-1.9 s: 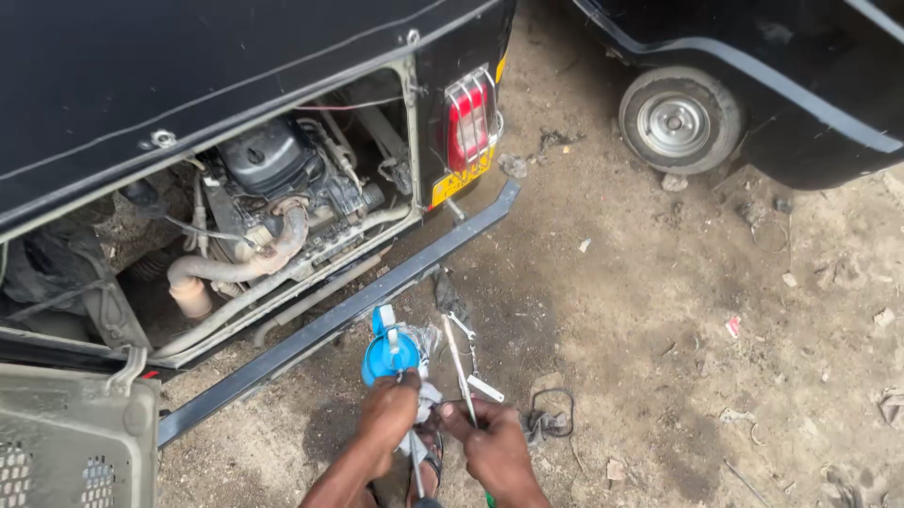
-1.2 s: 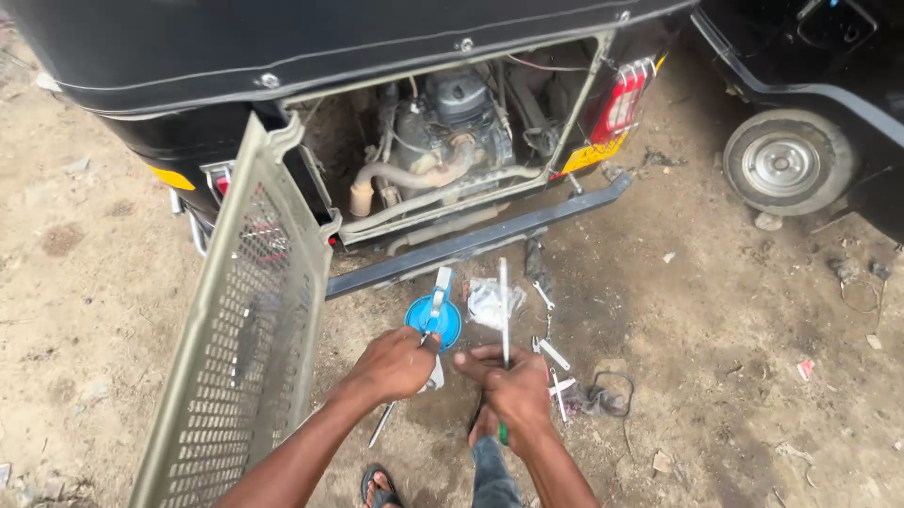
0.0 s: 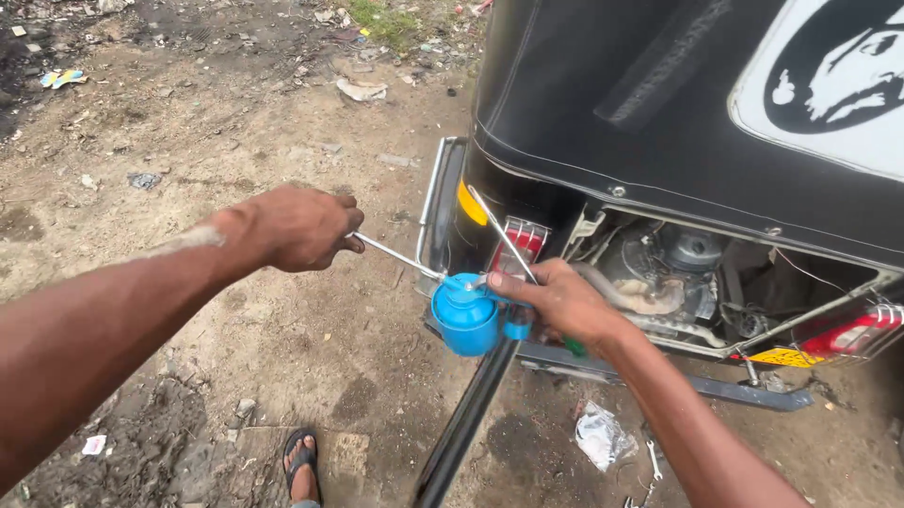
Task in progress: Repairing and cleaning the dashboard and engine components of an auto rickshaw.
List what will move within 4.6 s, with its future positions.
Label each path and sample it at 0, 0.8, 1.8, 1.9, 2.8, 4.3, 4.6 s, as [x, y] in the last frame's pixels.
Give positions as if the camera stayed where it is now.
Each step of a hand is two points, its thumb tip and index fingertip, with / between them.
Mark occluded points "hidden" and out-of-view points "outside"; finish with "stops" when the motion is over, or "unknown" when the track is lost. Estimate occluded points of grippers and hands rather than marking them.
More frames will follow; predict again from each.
blue oil can: [466, 313] [320, 179] [374, 22] [367, 12] [448, 2] outside outside
green-handled screwdriver: [525, 268] [398, 243] [431, 52] [429, 48] [494, 19] outside [669, 7]
white cleaning rag: hidden hidden [364, 73] [358, 56] [449, 49] outside [617, 26]
left hand: [347, 245]/[333, 241] [343, 178]/[357, 174] [349, 53]/[353, 54] [355, 27]/[361, 31] [443, 47]/[447, 61] outside/[630, 1] [608, 16]/[608, 23]
right hand: [490, 287]/[513, 323] [394, 202]/[388, 223] [404, 59]/[409, 65] [411, 38]/[403, 68] [479, 12]/[468, 29] outside outside/[664, 5]

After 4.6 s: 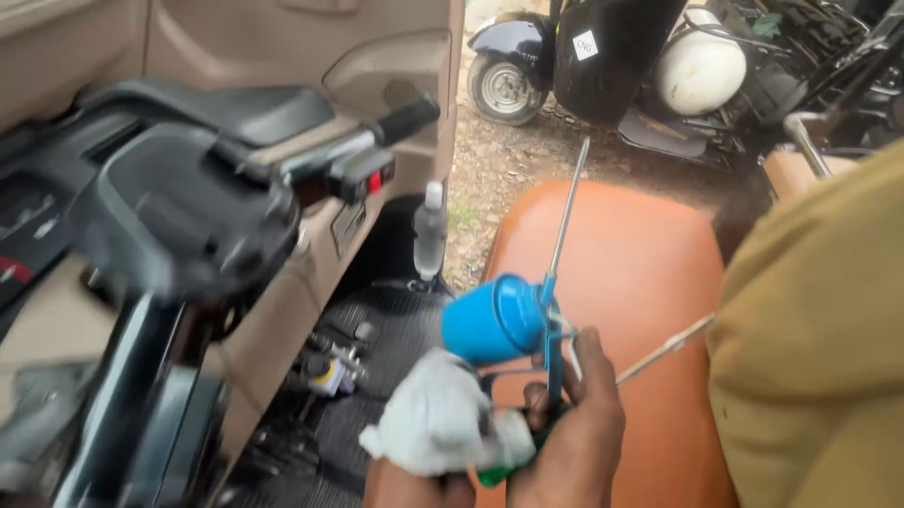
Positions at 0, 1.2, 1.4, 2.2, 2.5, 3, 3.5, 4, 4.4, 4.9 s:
blue oil can: [497, 320] [448, 339] [451, 348] [460, 261] [460, 261] [460, 261] hidden hidden hidden hidden
green-handled screwdriver: [621, 378] [455, 368] [462, 378] [453, 246] [452, 122] [339, 100] [373, 152] [375, 146] [413, 165] [482, 120]
white cleaning rag: [438, 416] hidden hidden [247, 215] [297, 142] [381, 129] [323, 143] [334, 186] [317, 168] [398, 213]
right hand: [596, 335]/[550, 351] [438, 360]/[439, 364] [442, 368]/[444, 372] [444, 253]/[449, 245] [470, 145]/[455, 144] [360, 119]/[355, 139] [410, 176]/[415, 190] [410, 135]/[407, 182] [437, 161]/[445, 200] [514, 122]/[508, 140]

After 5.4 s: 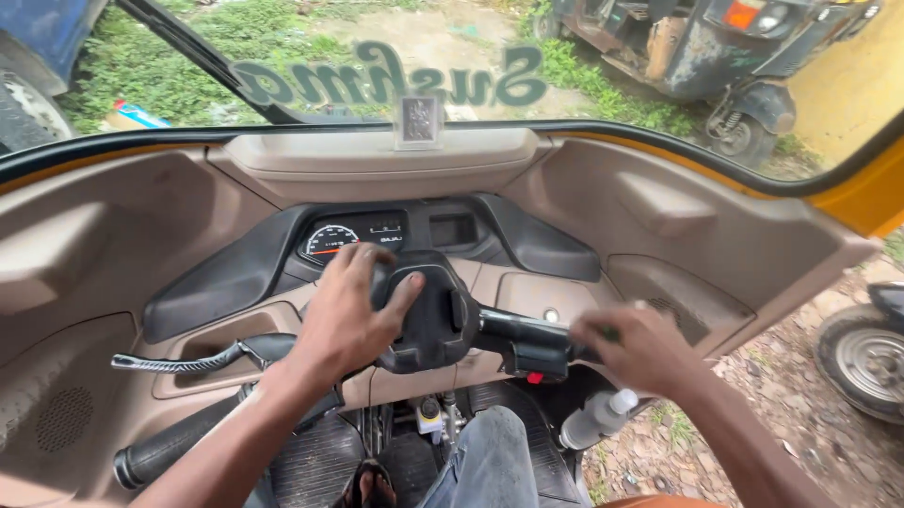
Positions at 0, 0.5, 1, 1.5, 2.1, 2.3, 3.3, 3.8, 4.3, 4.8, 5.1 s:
green-handled screwdriver: [600, 332] [521, 275] [507, 281] [502, 268] [498, 272] [494, 276] [490, 279] [496, 283] [514, 284] [516, 281] [514, 273]
left hand: [417, 281]/[387, 258] [458, 275]/[451, 274] [433, 280]/[439, 288] [428, 275]/[432, 286] [420, 278]/[430, 284] [419, 278]/[428, 282] [424, 286]/[428, 294] [439, 286]/[431, 289] [432, 287]/[434, 288] [447, 292]/[445, 291] [438, 291]/[438, 288]
right hand: [579, 333]/[574, 336] [535, 274]/[532, 284] [520, 279]/[524, 287] [508, 270]/[515, 269] [501, 274]/[514, 274] [498, 275]/[512, 282] [495, 278]/[524, 297] [495, 284]/[516, 288] [584, 260]/[567, 263] [581, 266]/[578, 268] [577, 248]/[554, 251]

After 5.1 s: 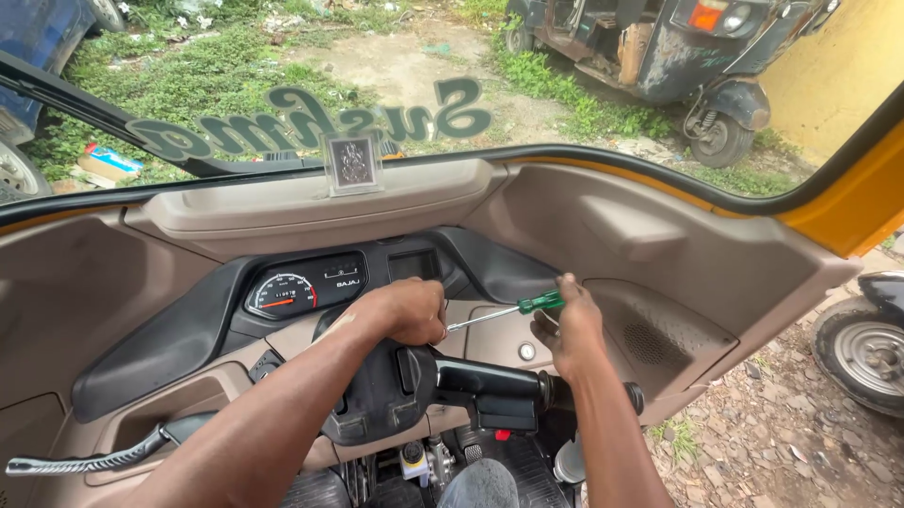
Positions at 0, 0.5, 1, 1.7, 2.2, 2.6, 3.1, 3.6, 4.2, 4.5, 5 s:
left hand: [435, 336]/[436, 332] [443, 278]/[437, 285] [424, 435]/[430, 394] [387, 411]/[392, 401] [418, 289]/[405, 299] [430, 297]/[405, 292] [441, 323]/[436, 308] [426, 327]/[444, 324] [433, 333]/[443, 326] [441, 331]/[448, 331] [441, 337]/[445, 325]
right hand: [576, 279]/[553, 284] [560, 282]/[559, 277] [568, 293]/[573, 275] [565, 287]/[571, 270] [564, 293]/[566, 270] [566, 286]/[571, 267] [561, 285]/[571, 269] [552, 292]/[563, 264] [514, 301]/[529, 292] [493, 308]/[510, 284] [491, 312]/[522, 297]

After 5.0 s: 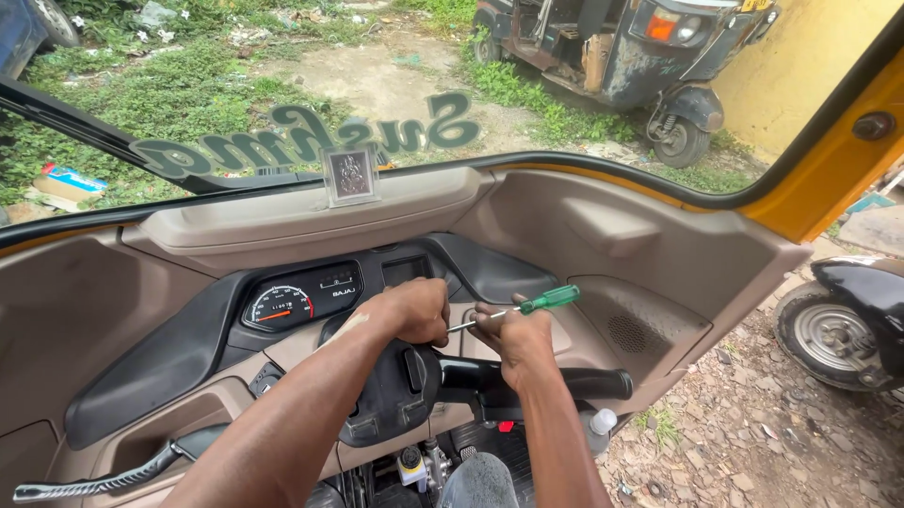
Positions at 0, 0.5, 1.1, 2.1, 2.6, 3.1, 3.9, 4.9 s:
green-handled screwdriver: [514, 309] [514, 308] [515, 308] [517, 309] [513, 309] [513, 308] [519, 310] [548, 312]
right hand: [489, 314]/[518, 298] [487, 315]/[506, 294] [490, 305]/[507, 289] [497, 313]/[519, 292] [492, 314]/[515, 295] [492, 316]/[505, 298] [499, 313]/[514, 292] [524, 310]/[556, 295]

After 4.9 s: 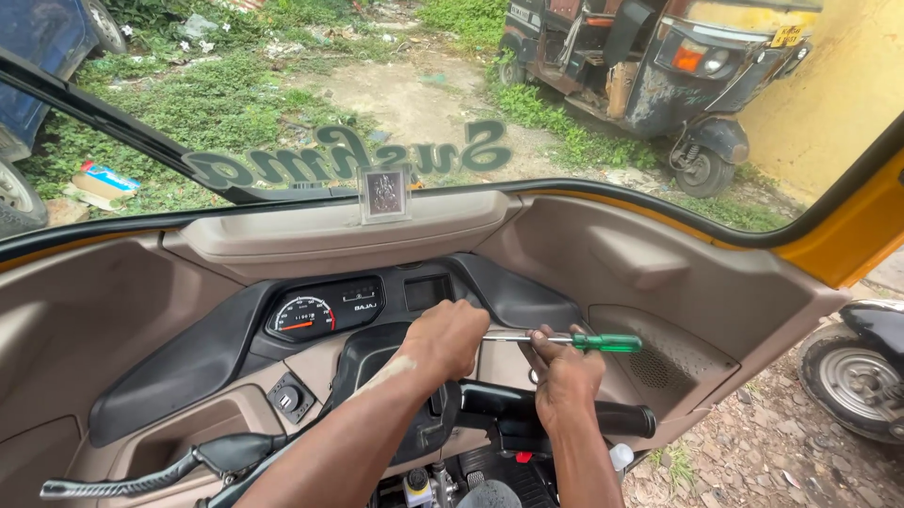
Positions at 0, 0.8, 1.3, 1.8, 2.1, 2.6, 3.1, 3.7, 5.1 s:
green-handled screwdriver: [562, 340] [573, 345] [252, 293] [219, 392] [237, 381] [238, 372] [247, 369] [257, 382] [254, 397]
left hand: [456, 353]/[466, 344] [224, 364]/[219, 346] [262, 358]/[269, 353] [124, 354]/[156, 352] [160, 352]/[177, 347] [159, 346]/[175, 346] [173, 351]/[187, 343] [197, 395]/[193, 385] [159, 395]/[169, 390]
right hand: [539, 337]/[571, 323] [550, 346]/[581, 327] [226, 325]/[262, 308] [142, 408]/[200, 396] [158, 402]/[210, 388] [167, 395]/[208, 373] [173, 394]/[208, 368] [208, 406]/[211, 383] [205, 417]/[201, 392]

